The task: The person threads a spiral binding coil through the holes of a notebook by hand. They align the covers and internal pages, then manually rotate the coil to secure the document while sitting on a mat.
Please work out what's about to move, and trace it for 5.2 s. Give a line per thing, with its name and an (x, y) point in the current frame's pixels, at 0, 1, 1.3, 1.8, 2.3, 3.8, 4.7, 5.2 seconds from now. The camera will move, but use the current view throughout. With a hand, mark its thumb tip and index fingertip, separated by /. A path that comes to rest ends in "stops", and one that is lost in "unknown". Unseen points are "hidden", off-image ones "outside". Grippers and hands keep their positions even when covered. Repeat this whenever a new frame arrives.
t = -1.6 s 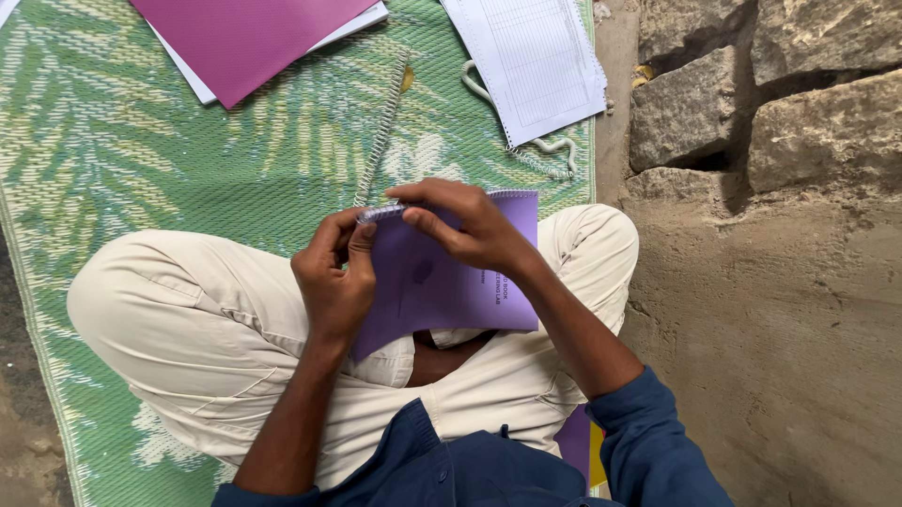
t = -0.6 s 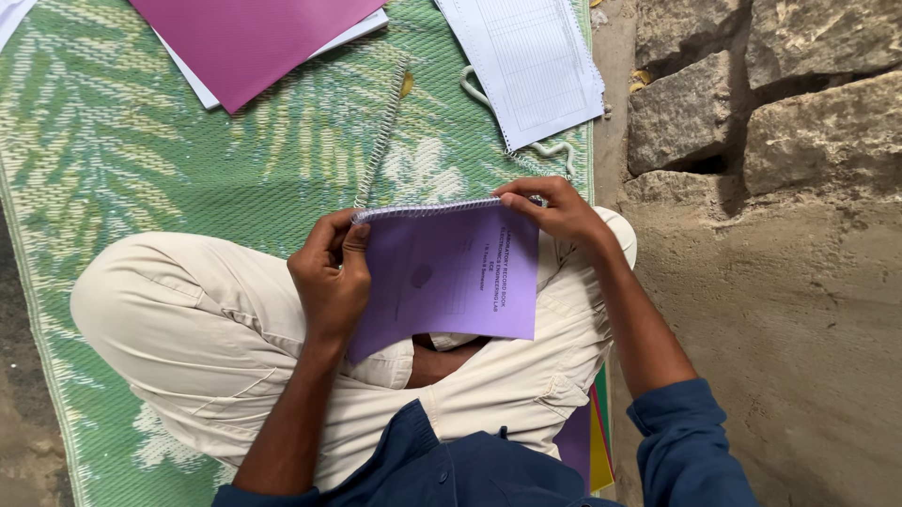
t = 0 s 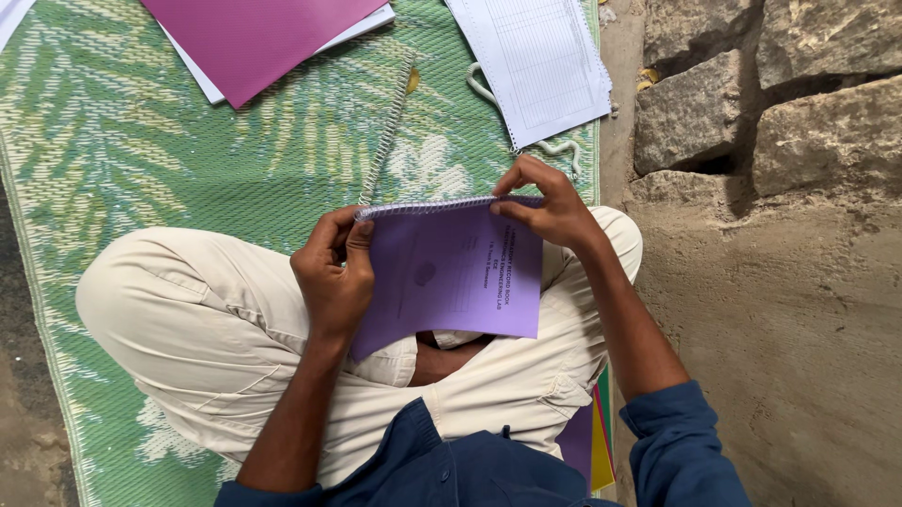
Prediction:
purple spiral-bound notebook: (448, 276) (450, 274) (450, 275) (410, 126) (397, 103) (425, 132) stops
left hand: (369, 221)/(366, 211) (373, 221)/(370, 212) (372, 220)/(369, 211) (331, 199)/(334, 202) (380, 178)/(369, 175) (366, 115)/(380, 130) (382, 105)/(400, 126) (377, 113)/(395, 134)
right hand: (490, 209)/(493, 194) (447, 214)/(439, 199) (441, 216)/(433, 194) (575, 143)/(589, 123) (465, 150)/(481, 147) (481, 137)/(435, 143) stops

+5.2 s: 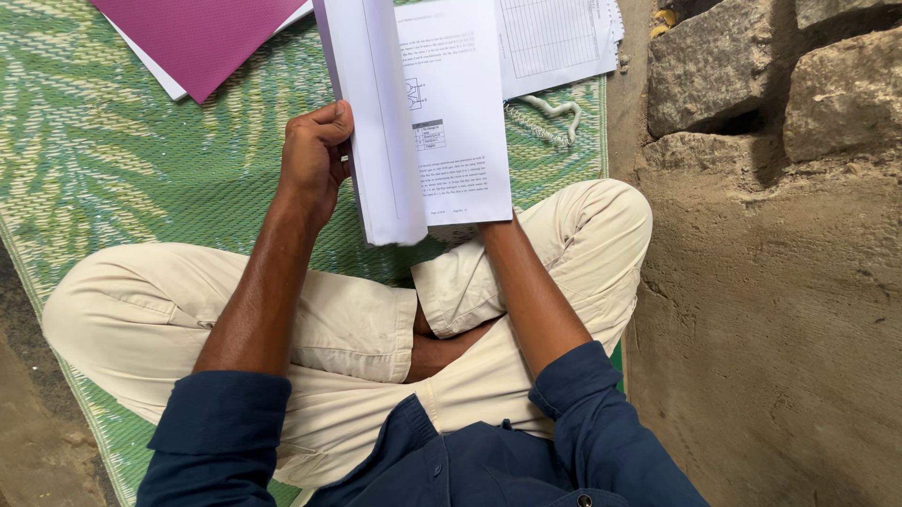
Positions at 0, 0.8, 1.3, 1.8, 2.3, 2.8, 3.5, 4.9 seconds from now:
left hand: (348, 102)/(371, 124) (350, 101)/(371, 127) (355, 97)/(373, 126) (367, 102)/(379, 126) (359, 99)/(384, 122) (355, 94)/(382, 117) stops

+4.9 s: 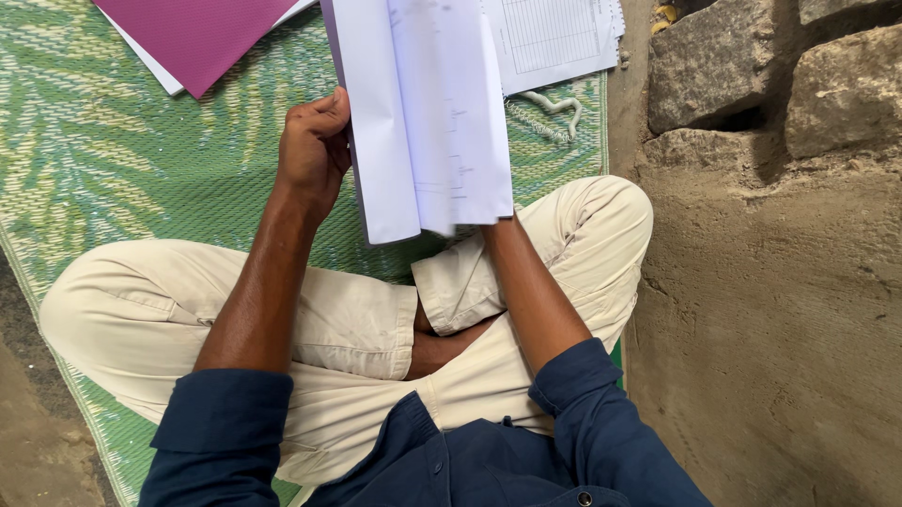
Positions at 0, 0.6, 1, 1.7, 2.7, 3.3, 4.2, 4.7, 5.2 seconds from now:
purple spiral-bound notebook: (420, 113) (408, 114) (382, 128) (379, 126) (334, 67) (405, 98) (534, 24) (573, 17) (564, 43)
magenta-covered stack of punched pages: (197, 24) (197, 24) (197, 24) (197, 24) (197, 24) (197, 24) (197, 24) (197, 24) outside
left hand: (342, 88)/(371, 104) (315, 82)/(334, 110) (198, 115)/(207, 135) (203, 107)/(214, 118) (69, 67)/(100, 81) (351, 160)/(366, 150) (353, 80)/(332, 45) (236, 23)/(252, 56) outside/(221, 8)
right hand: (480, 114)/(435, 124) (489, 109)/(443, 116) (478, 133)/(484, 125) (484, 141)/(496, 136) (519, 136)/(535, 138) (505, 154)/(510, 133) (570, 60)/(586, 39) (620, 73)/(641, 61) (493, 124)/(491, 112)

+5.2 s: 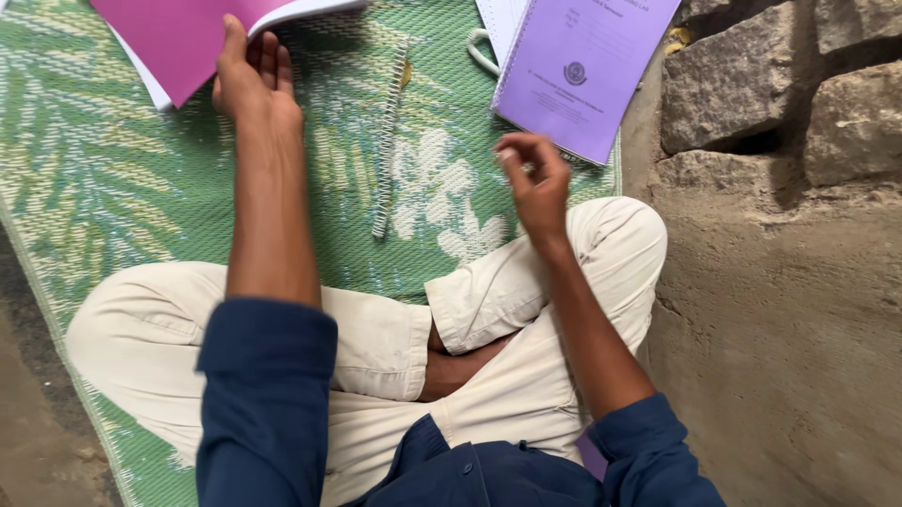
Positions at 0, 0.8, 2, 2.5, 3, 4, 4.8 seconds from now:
magenta-covered stack of punched pages: (190, 28) (481, 192) (530, 249) (420, 179) (431, 180) (428, 183) (422, 189)
left hand: (226, 14)/(241, 30) (420, 253)/(401, 218) (408, 195)/(431, 182) (357, 182)/(338, 157) (361, 201)/(350, 178) (364, 197)/(366, 179) (360, 211)/(352, 187)
right hand: (506, 148)/(504, 137) (564, 160)/(557, 154) (613, 221)/(604, 213) (509, 171)/(514, 151) (506, 184)/(511, 162) (495, 184)/(495, 162) (497, 198)/(507, 163)

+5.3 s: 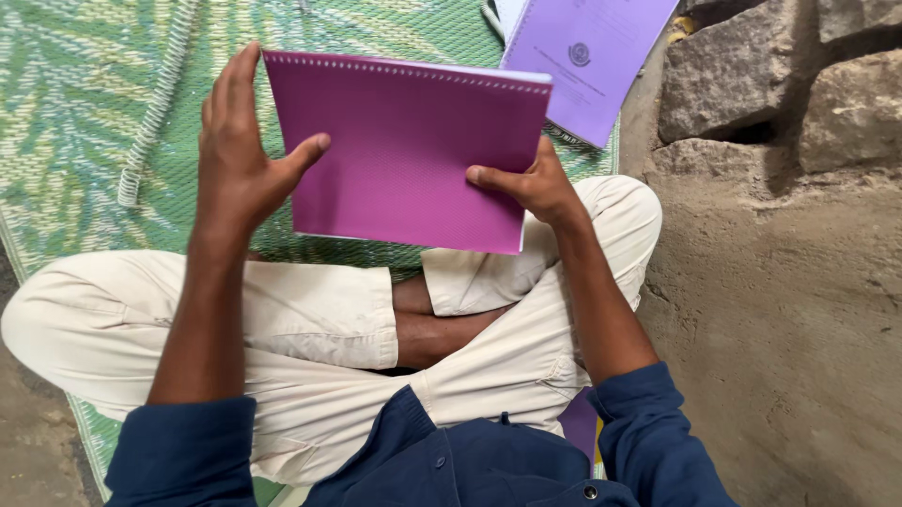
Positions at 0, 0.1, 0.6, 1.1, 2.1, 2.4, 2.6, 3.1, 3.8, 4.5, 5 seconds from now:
magenta-covered stack of punched pages: (409, 155) (403, 159) (392, 158) (371, 154) (388, 156) (379, 180) (363, 162) (345, 148) stops
white spiral binding coil: (162, 96) (162, 96) (184, 61) (439, 132) (529, 105) (529, 90) (535, 104) (499, 122) (327, 145) (314, 157) (338, 173)
left hand: (331, 149)/(259, 53) (321, 139)/(265, 61) (207, 95)/(181, 81) (459, 161)/(447, 147) (481, 112)/(455, 90) (448, 133)/(427, 111) (426, 105)/(404, 81) (460, 127)/(447, 97) (298, 139)/(300, 119) (77, 143)/(76, 131) (97, 165)/(87, 137)
right hand: (471, 176)/(477, 158) (459, 177)/(461, 165) (484, 141)/(497, 147) (438, 119)/(426, 88) (514, 118)/(508, 96) (523, 108)/(519, 86) (524, 115)/(529, 85) (458, 131)/(459, 100) (464, 178)/(470, 118) (550, 140)/(547, 153) (618, 146)/(624, 166)

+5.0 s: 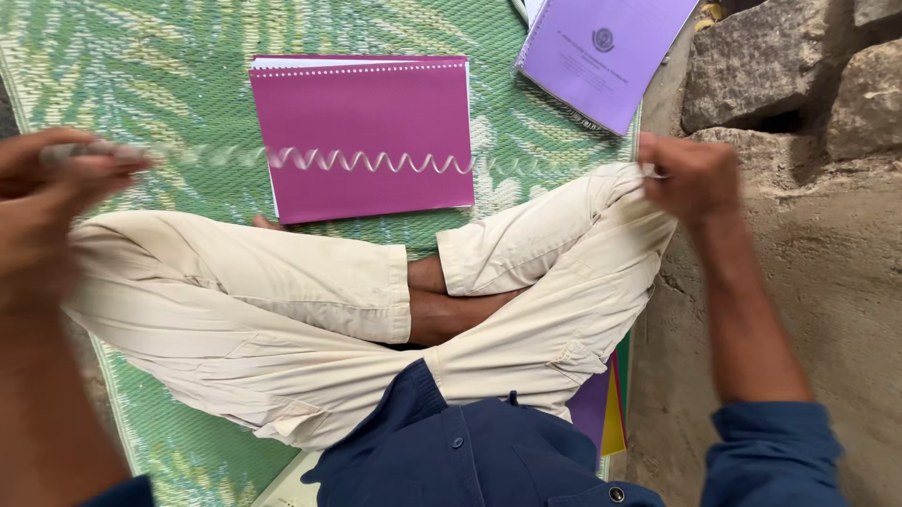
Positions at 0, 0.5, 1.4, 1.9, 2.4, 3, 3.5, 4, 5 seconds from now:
magenta-covered stack of punched pages: (364, 137) (364, 137) (373, 154) (390, 159) (351, 15) (381, 76) (343, 281) stops
white spiral binding coil: (359, 161) (449, 177) hidden hidden hidden hidden (505, 159) (467, 126) (476, 166)
left hand: (133, 149)/(124, 122) (380, 186)/(375, 160) (409, 143)/(388, 97) (369, 134)/(352, 78) (284, 60)/(232, 28) (325, 92)/(306, 82) (424, 197)/(397, 176) (423, 194)/(404, 177) (429, 197)/(406, 185)
right hand: (642, 144)/(648, 166) (515, 194)/(517, 150) (488, 121)/(523, 76) (461, 155)/(458, 146) (454, 69)/(457, 52) (459, 95)/(461, 83) (431, 261)/(425, 229) (443, 127)/(456, 112) (453, 174)/(448, 156)

